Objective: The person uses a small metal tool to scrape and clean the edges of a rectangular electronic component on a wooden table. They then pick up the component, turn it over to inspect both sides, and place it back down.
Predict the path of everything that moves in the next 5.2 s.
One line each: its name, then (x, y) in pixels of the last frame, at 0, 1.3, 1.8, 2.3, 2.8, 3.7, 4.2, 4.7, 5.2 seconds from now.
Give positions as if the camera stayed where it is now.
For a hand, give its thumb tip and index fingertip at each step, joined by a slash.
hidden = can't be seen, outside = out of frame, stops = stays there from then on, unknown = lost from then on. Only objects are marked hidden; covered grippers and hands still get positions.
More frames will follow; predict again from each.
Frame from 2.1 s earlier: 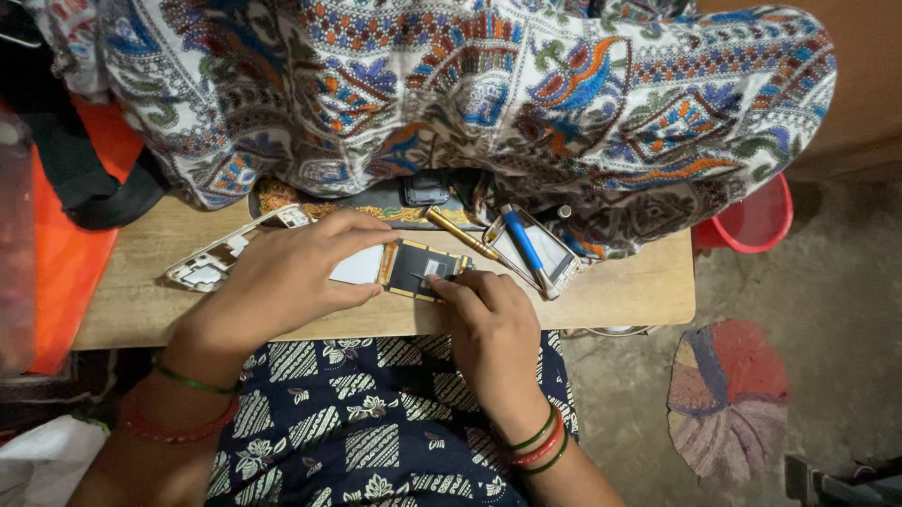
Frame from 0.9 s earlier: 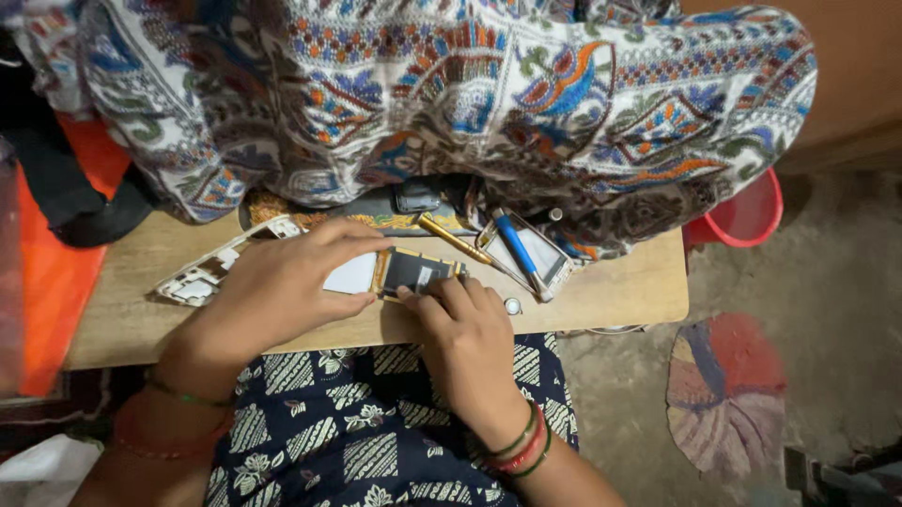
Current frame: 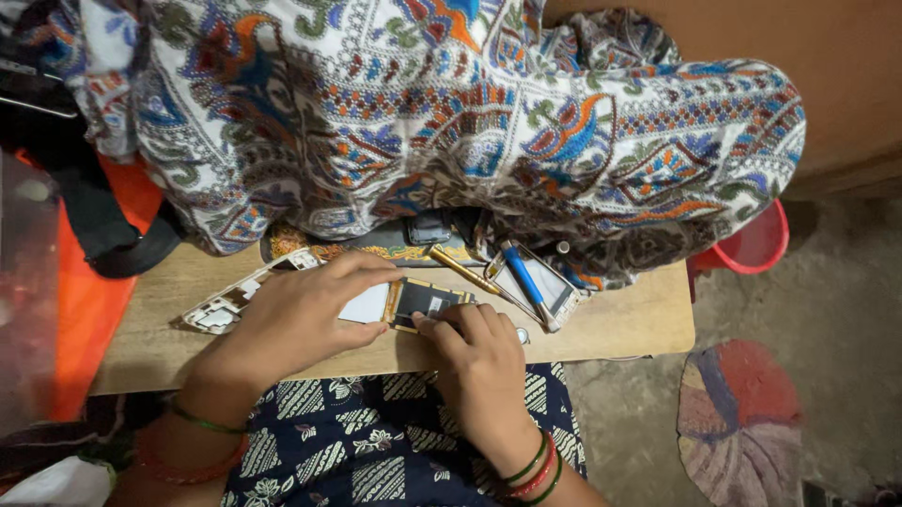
small metal tweezers: (406, 314) (406, 302) (406, 302) (407, 305) (429, 297) (471, 301) (407, 310) (403, 319) (404, 325)
right hand: (438, 346)/(418, 314) (438, 340)/(423, 306) (430, 336)/(419, 302) (434, 337)/(418, 302) (452, 317)/(441, 292) (497, 323)/(491, 302) (427, 333)/(421, 312) (433, 348)/(412, 316) (435, 349)/(412, 318)

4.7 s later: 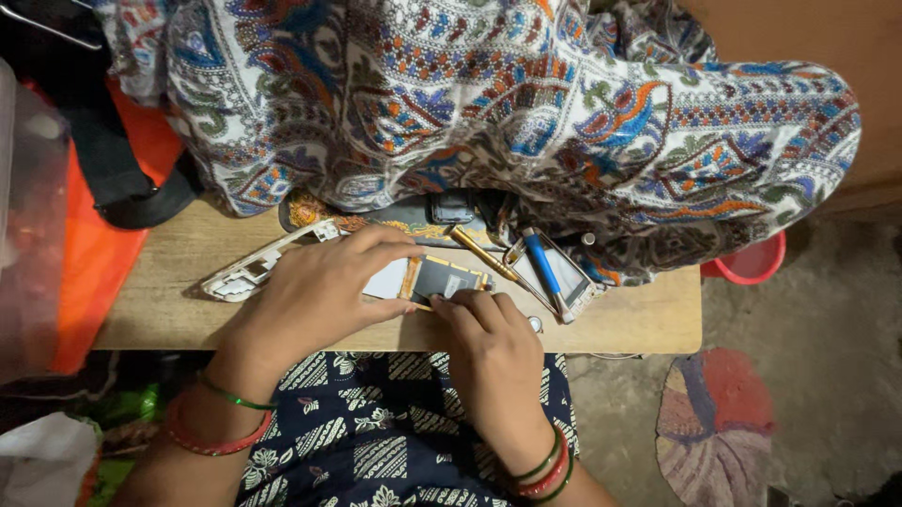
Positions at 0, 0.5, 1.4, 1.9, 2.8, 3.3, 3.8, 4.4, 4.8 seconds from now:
small metal tweezers: (426, 297) (427, 303) (434, 285) (435, 276) (435, 278) (434, 279) (434, 279) (424, 277) (421, 275)
left hand: (408, 310)/(412, 253) (409, 309)/(414, 251) (408, 310)/(412, 252) (411, 309)/(414, 248) (408, 312)/(412, 254) (416, 316)/(413, 234) (415, 312)/(407, 236) (414, 312)/(419, 238) (410, 311)/(420, 238)
right hand: (454, 329)/(436, 294) (456, 329)/(436, 296) (456, 313)/(443, 280) (459, 301)/(447, 275) (452, 299)/(443, 280) (474, 289)/(477, 271) (447, 297)/(447, 281) (444, 297)/(436, 278) (443, 305)/(431, 274)

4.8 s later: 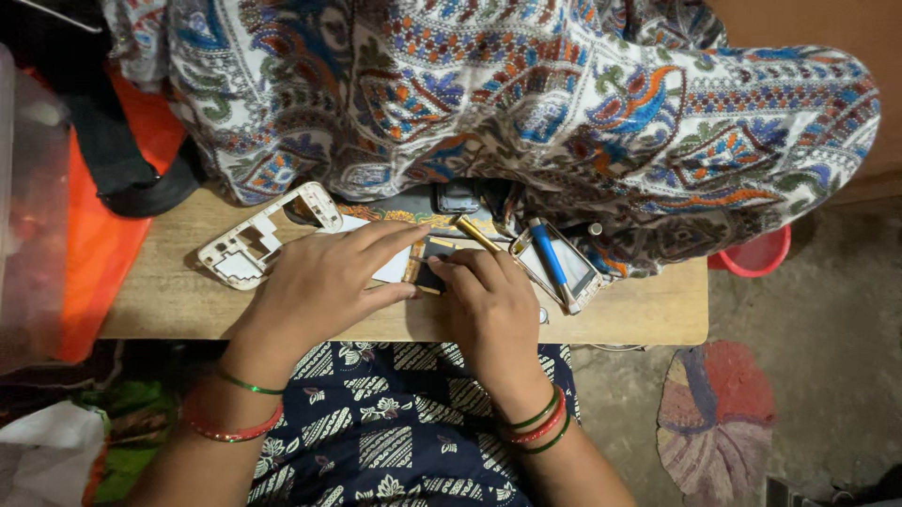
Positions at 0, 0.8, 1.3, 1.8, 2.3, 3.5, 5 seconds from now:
right hand: (446, 291)/(434, 260) (450, 301)/(438, 269) (445, 279)/(442, 267) (446, 284)/(445, 265) (450, 277)/(444, 262) stops

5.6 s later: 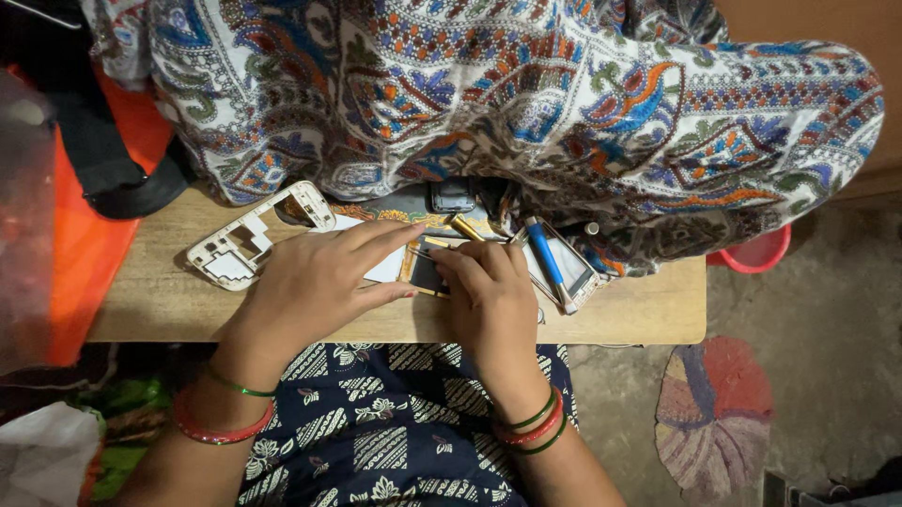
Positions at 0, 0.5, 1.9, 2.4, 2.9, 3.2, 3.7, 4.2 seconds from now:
small metal tweezers: (424, 253) (423, 254) (531, 271) (500, 303) (490, 295) (482, 281) (480, 281) (479, 271)
right hand: (444, 272)/(436, 250) (450, 280)/(436, 254) (533, 281)/(541, 267) (508, 322)/(515, 304) (497, 319)/(503, 300) (492, 300)/(494, 283) (488, 302)/(491, 287) (488, 299)/(488, 277)

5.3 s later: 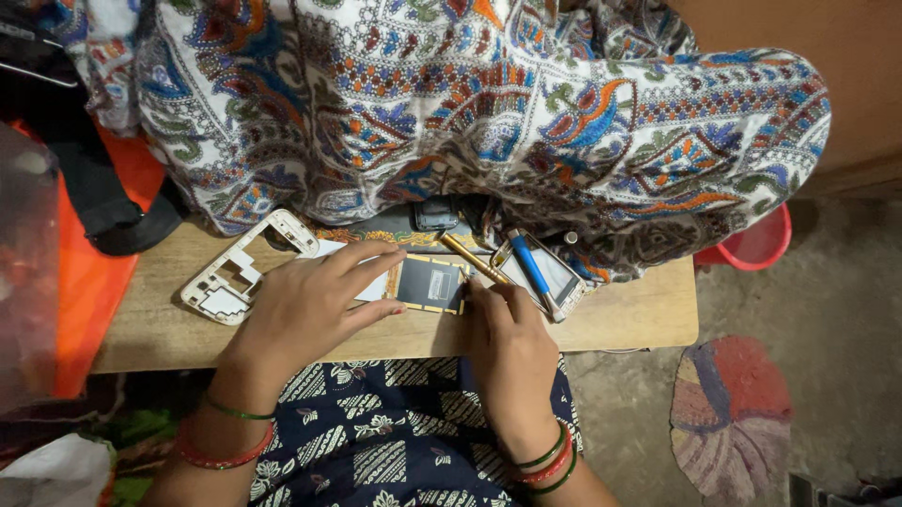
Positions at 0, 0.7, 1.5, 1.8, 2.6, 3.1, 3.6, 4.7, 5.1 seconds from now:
right hand: (476, 306)/(475, 283) (473, 316)/(475, 295) (478, 318)/(474, 294) (478, 321)/(473, 293) (477, 324)/(471, 291) (477, 321)/(473, 291) (483, 323)/(476, 295) (478, 330)/(473, 298) (473, 321)/(470, 294)

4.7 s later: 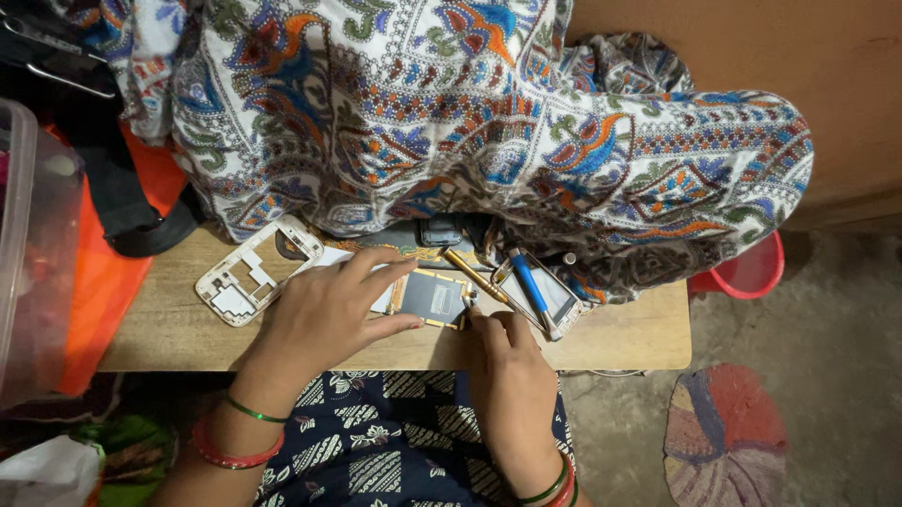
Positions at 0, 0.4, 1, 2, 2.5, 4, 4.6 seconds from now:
small metal tweezers: (471, 307) (469, 305) (461, 313) (476, 325) (480, 320) (480, 314) (470, 306)
right hand: (478, 344)/(474, 312) (474, 335)/(472, 309) (477, 338)/(474, 316) (488, 344)/(482, 326) (490, 337)/(492, 320) (486, 330)/(492, 310) (481, 331)/(482, 317)

